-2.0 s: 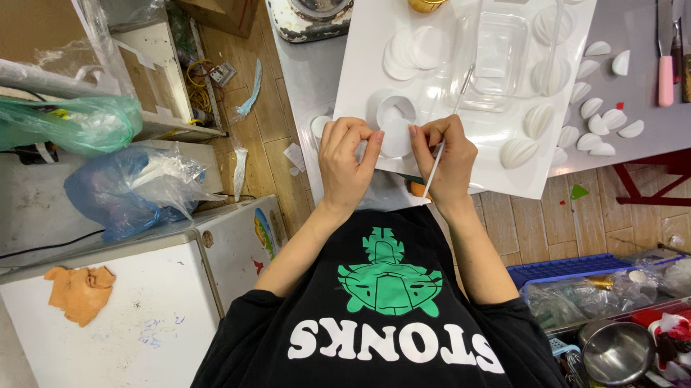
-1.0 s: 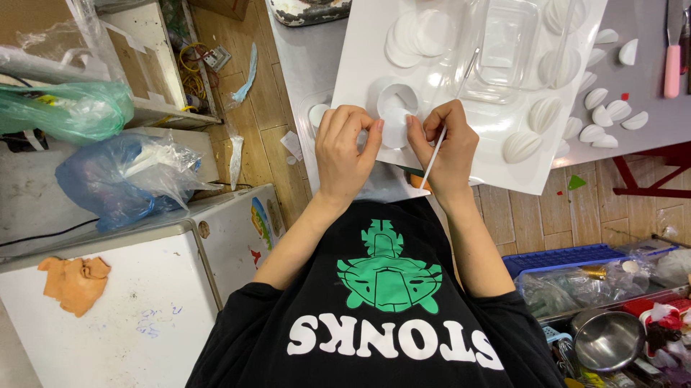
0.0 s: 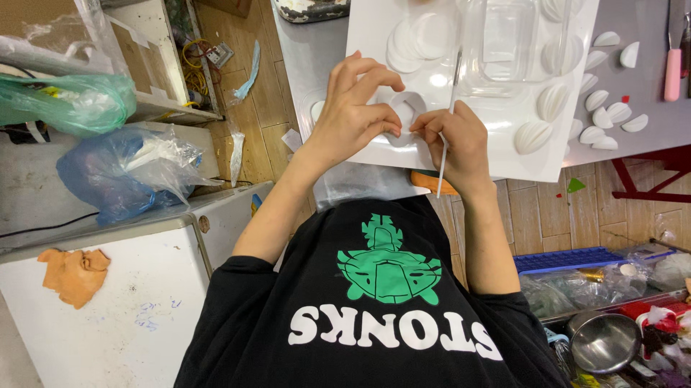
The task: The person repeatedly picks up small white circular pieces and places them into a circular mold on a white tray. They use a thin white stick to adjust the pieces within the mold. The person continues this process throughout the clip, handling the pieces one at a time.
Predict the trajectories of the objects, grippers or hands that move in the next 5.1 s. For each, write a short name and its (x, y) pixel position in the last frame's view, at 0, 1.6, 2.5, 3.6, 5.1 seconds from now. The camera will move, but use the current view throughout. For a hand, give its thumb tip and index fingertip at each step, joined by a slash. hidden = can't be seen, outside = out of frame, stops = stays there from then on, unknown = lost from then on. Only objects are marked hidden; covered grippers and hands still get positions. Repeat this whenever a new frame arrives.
thin white brush: (448, 125) hidden (505, 190) (488, 195) (487, 180)
round white mold with petals: (404, 114) (417, 120) (420, 125) (407, 120) (407, 120)
left hand: (402, 133)/(390, 125) (412, 146)/(419, 113) (407, 147)/(408, 137) (438, 56)/(436, 21) (424, 28)/(415, 25)
right hand: (427, 133)/(433, 136) outside (464, 164)/(463, 160) (476, 169)/(469, 158) (484, 158)/(464, 147)

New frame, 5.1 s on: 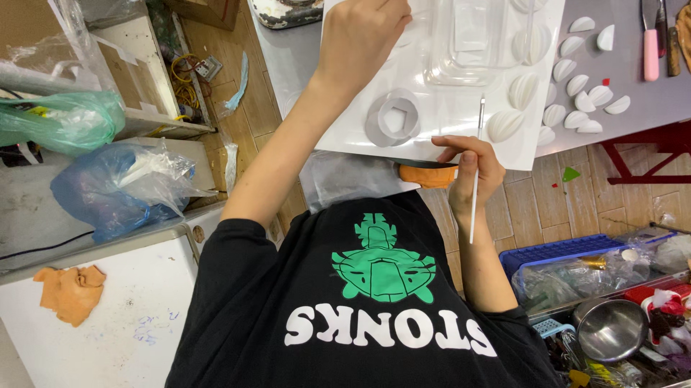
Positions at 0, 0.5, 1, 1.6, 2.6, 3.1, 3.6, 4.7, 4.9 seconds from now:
thin white brush: (476, 170) (473, 170) (469, 169) (481, 164) (445, 137) (445, 136) (439, 137) (454, 145) (461, 140)
white round disc: hidden hidden hidden (404, 51) (396, 136) (397, 138) (395, 137) hidden hidden
left hand: (404, 24)/(394, 22) (403, 56)/(393, 43) (401, 52)/(401, 16) (393, 51)/(384, 36) (382, 129)/(368, 125) (397, 134)/(392, 127) (391, 135)/(384, 126) (407, 140)/(390, 132) (407, 138)/(398, 128)
right hand: (471, 148)/(451, 139) (464, 148)/(447, 141) (458, 147)/(442, 141) (454, 144)/(459, 136) (411, 118)/(438, 130) (406, 125)/(429, 130) (415, 132)/(431, 140) (421, 134)/(427, 135) (423, 127)/(435, 123)

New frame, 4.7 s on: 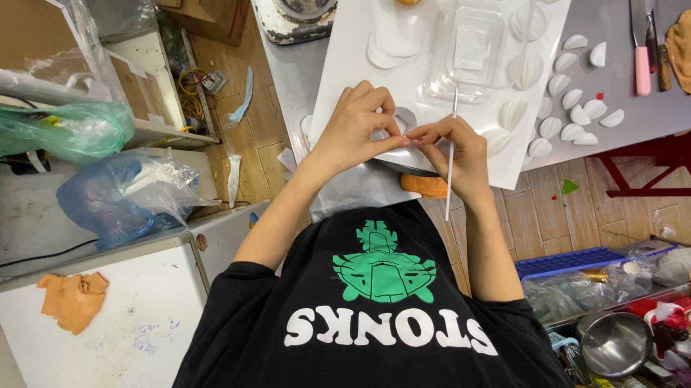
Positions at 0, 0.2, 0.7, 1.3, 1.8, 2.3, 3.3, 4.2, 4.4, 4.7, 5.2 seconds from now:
thin white brush: (451, 153) (459, 148) (470, 155) (487, 168) (482, 23) (470, 94) (451, 201) (457, 199) (465, 176) (466, 161) (457, 152)
round white mold with petals: (396, 125) (397, 123) (393, 116) (393, 116) (393, 116) (393, 116) (394, 121) (399, 129) (401, 105) (400, 92) (388, 112)
white round disc: hidden hidden hidden hidden (395, 160) (372, 148) (380, 169) (387, 173) (394, 148) (414, 155) (405, 148)
left hand: (406, 148)/(390, 141) (406, 146)/(397, 136) (398, 54)/(392, 33) (398, 44)/(385, 33) (387, 150)/(396, 130) (360, 134)/(368, 131) (368, 156)/(379, 151) (379, 162)/(390, 150) (384, 140)/(391, 129) (404, 139)/(400, 123) (364, 129)/(366, 120)
right hand: (419, 142)/(426, 143) (422, 136)/(433, 132) (437, 132)/(445, 128) (485, 144)/(478, 128) (464, 14)/(462, 6) outside (430, 178)/(440, 182) (448, 179)/(454, 180) (444, 165)/(437, 158) (432, 148)/(441, 146) (423, 144)/(430, 139)

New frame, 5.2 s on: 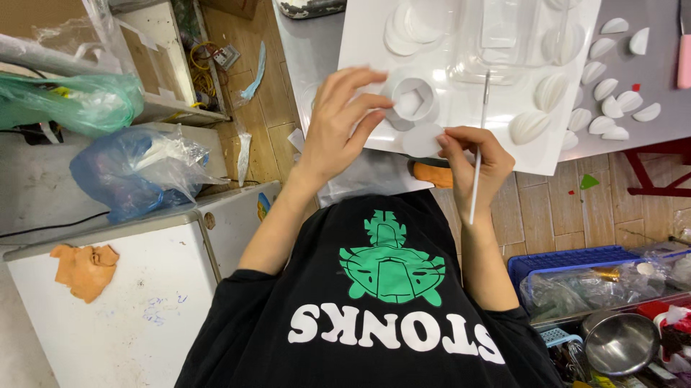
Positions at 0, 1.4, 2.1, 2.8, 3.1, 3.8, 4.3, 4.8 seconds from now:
thin white brush: (479, 148) (468, 141) (474, 155) (464, 137) (469, 132) (460, 130) (442, 142) (446, 141)
round white mold with petals: (409, 102) (416, 106) (420, 119) (424, 115) (425, 110) (420, 106) (403, 120) (403, 122)
left hand: (381, 118)/(384, 109) (399, 126)/(390, 130) (414, 135)/(407, 128) (421, 135)/(408, 131) (420, 136)/(409, 127) (421, 138)/(407, 129) (436, 48)/outside (436, 53)/(433, 7)
right hand: (443, 136)/(451, 132) (426, 123)/(455, 135) (430, 153)/(450, 150) (442, 135)/(450, 141) (443, 135)/(451, 135) (436, 135)/(446, 137) (413, 152)/(417, 142) (417, 152)/(422, 140)

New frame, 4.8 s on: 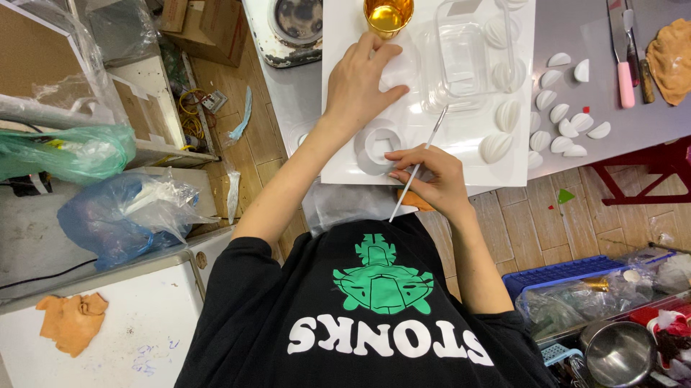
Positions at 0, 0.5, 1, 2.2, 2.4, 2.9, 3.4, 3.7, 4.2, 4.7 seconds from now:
thin white brush: (419, 164) (485, 84) hidden (462, 202) (454, 214) (444, 179) (449, 202) (447, 199) (441, 198) (443, 196)
round white mold with petals: (378, 149) (392, 149) (392, 149) (391, 146) (391, 144) (388, 137) (381, 135) stops
white round disc: hidden (380, 104) (406, 190) (391, 199) (388, 192) (394, 179) (399, 208) (398, 205) stops
left hand: (402, 91)/(395, 54) (363, 108)/(362, 107) (399, 193)/(387, 186) (386, 202)/(373, 201) (384, 195)/(370, 195) (383, 178)/(375, 174) (387, 153)/(371, 118) (376, 146)/(378, 106) (369, 130)/(369, 119) (375, 158)/(380, 102)
right hand: (395, 175)/(397, 165) (459, 64)/(448, 59) unknown

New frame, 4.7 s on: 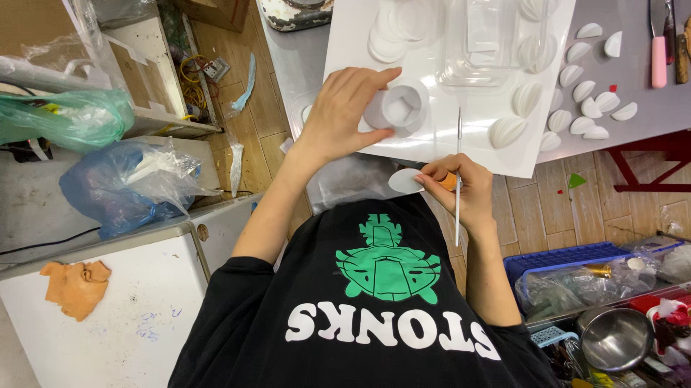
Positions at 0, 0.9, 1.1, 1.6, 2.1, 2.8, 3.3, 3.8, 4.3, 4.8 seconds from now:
thin white brush: (458, 177) (456, 130) (457, 132) (456, 131) (461, 131) (443, 128) (456, 136) (495, 139) (508, 28) (498, 99)
round white mold with petals: (397, 107) (406, 103) (406, 103) (406, 103) (406, 103) (407, 107) (407, 119) (418, 118) stops
white round disc: (407, 181) (405, 134) (405, 134) (403, 136) (407, 136) hidden hidden hidden hidden hidden
white round disc: hidden hidden hidden hidden hidden hidden hidden hidden (395, 111) (414, 173)
left hand: (387, 133)/(397, 69) (393, 121)/(380, 137) (394, 122)/(381, 138) (393, 125)/(379, 139) (411, 131)/(399, 124) (406, 127)/(394, 121) (411, 81)/(395, 76) (429, 24)/(412, 26) (375, 110)/(379, 106) (408, 156)/(406, 151)
right hand: (420, 175)/(439, 176) (422, 116)/(447, 126) (422, 116)/(448, 128) (418, 119)/(445, 129) (418, 125)/(440, 128) (420, 128)/(435, 134) (415, 141)/(431, 138) (496, 125)/(478, 117) (478, 14)/(479, 6) unknown

